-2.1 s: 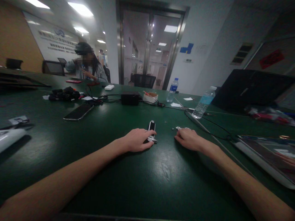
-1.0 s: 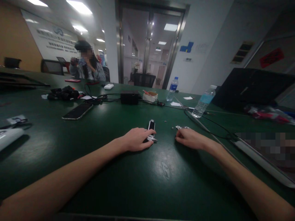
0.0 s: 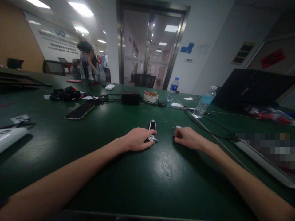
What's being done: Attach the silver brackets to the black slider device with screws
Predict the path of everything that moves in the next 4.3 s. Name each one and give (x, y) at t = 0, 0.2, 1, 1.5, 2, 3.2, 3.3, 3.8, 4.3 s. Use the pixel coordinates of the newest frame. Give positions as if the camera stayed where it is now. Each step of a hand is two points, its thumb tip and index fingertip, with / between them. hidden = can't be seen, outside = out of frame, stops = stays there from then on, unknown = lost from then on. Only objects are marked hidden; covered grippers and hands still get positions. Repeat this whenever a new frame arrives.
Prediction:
right hand: (176, 139)/(176, 140) (171, 136)/(169, 135) (160, 141)/(158, 142) stops

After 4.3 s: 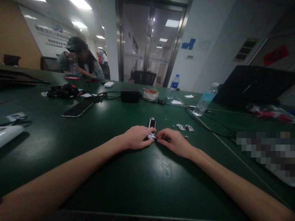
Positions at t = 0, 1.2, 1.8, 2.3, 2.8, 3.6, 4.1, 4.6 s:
left hand: (153, 140)/(156, 133) (153, 141)/(155, 133) (154, 140)/(153, 128) (155, 138)/(152, 127) (154, 137)/(154, 129) (150, 139)/(150, 126) stops
right hand: (159, 141)/(157, 139) (159, 140)/(157, 138) (168, 130)/(165, 128) (188, 122)/(185, 122) (192, 134)/(185, 131) (172, 132)/(168, 132) (158, 138)/(156, 138) (155, 137)/(153, 137)

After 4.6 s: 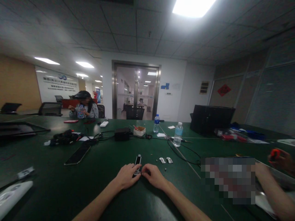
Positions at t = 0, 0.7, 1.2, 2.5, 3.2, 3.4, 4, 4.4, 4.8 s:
left hand: (140, 174)/(141, 166) (141, 175)/(142, 166) (141, 177)/(143, 167) (135, 165)/(135, 161) (138, 171)/(137, 170) (137, 172)/(138, 170) (132, 175)/(133, 173) stops
right hand: (144, 174)/(143, 175) (146, 174)/(143, 172) (144, 175)/(143, 174) (152, 163)/(148, 160) (140, 167)/(138, 165) (139, 168)/(138, 165) (147, 169)/(146, 169) (146, 175)/(145, 177) (146, 176)/(146, 177)

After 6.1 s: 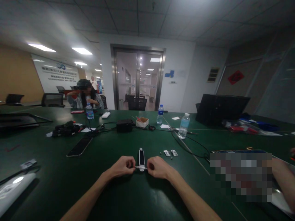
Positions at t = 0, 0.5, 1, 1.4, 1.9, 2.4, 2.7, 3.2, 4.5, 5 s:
silver bracket: (166, 153) (166, 153) (166, 153) (166, 153) (166, 153) (166, 153) (166, 153) (166, 153) (138, 175) (127, 171)
silver bracket: (174, 153) (174, 153) (174, 153) (174, 153) (174, 153) (174, 153) (174, 153) (174, 153) (143, 169) (152, 166)
left hand: (134, 170)/(135, 169) (135, 170)/(135, 168) (133, 174)/(134, 171) (133, 174)/(132, 173) (131, 174)/(132, 173) (132, 174)/(133, 174) (132, 178)/(133, 176) (134, 179)/(133, 178) (142, 172)/(144, 173) (129, 168)/(131, 165)
right hand: (150, 170)/(149, 171) (150, 170)/(149, 171) (150, 170)/(148, 170) (148, 170)/(148, 170) (158, 166)/(154, 167) (160, 166)/(157, 168) (161, 166)/(158, 167) (162, 172)/(161, 174) (145, 170)/(142, 173) (154, 165)/(151, 165)

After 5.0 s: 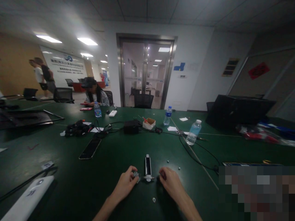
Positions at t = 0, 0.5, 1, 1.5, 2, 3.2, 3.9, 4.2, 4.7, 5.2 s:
silver bracket: (135, 176) (137, 177) (138, 179) (139, 180) (140, 180) (140, 176) (141, 179) stops
left hand: (138, 177)/(139, 173) (138, 180)/(140, 174) (140, 184)/(143, 178) (141, 183)/(145, 176) (140, 179)/(145, 175) (141, 179)/(144, 180) (141, 179)/(144, 180) (139, 179)/(142, 176) (156, 203)/(162, 201) (144, 199)/(153, 202)
right hand: (162, 176)/(159, 175) (159, 178)/(156, 179) (157, 178)/(155, 178) (156, 179)/(154, 179) (158, 180)/(154, 179) (157, 181)/(153, 177) (158, 180)/(155, 177) (171, 181)/(169, 177) (172, 181)/(169, 182) (160, 175)/(157, 177)

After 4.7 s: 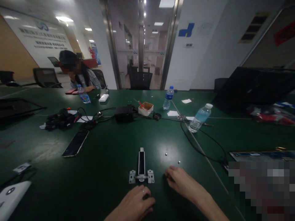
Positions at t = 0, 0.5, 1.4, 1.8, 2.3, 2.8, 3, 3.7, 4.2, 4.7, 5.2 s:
small silver nut: (166, 154) (166, 154) (166, 154) (166, 154) (166, 154) (166, 154) (166, 154) (166, 154) (166, 154) (161, 163) (154, 174)
small silver washer: hidden hidden (129, 175) (133, 174) (135, 174) (135, 174) (135, 175) (136, 175) (138, 175) hidden hidden
left hand: (150, 207)/(157, 203) (136, 205)/(146, 206) (128, 180)/(131, 177) (132, 179)/(135, 175) (133, 179)/(136, 175) (132, 180)/(137, 176) (133, 181)/(136, 176) (135, 180)/(137, 177) (136, 179)/(140, 176) (133, 176)/(135, 173) (135, 180)/(137, 177)
right hand: (170, 177)/(166, 179) (155, 174)/(152, 175) (152, 179)/(148, 178) (151, 180)/(146, 178) (151, 179)/(145, 176) (151, 180)/(146, 177) (151, 180)/(147, 177) (150, 178)/(148, 178) (151, 178)/(149, 176) (168, 156)/(163, 153) (156, 174)/(152, 176)

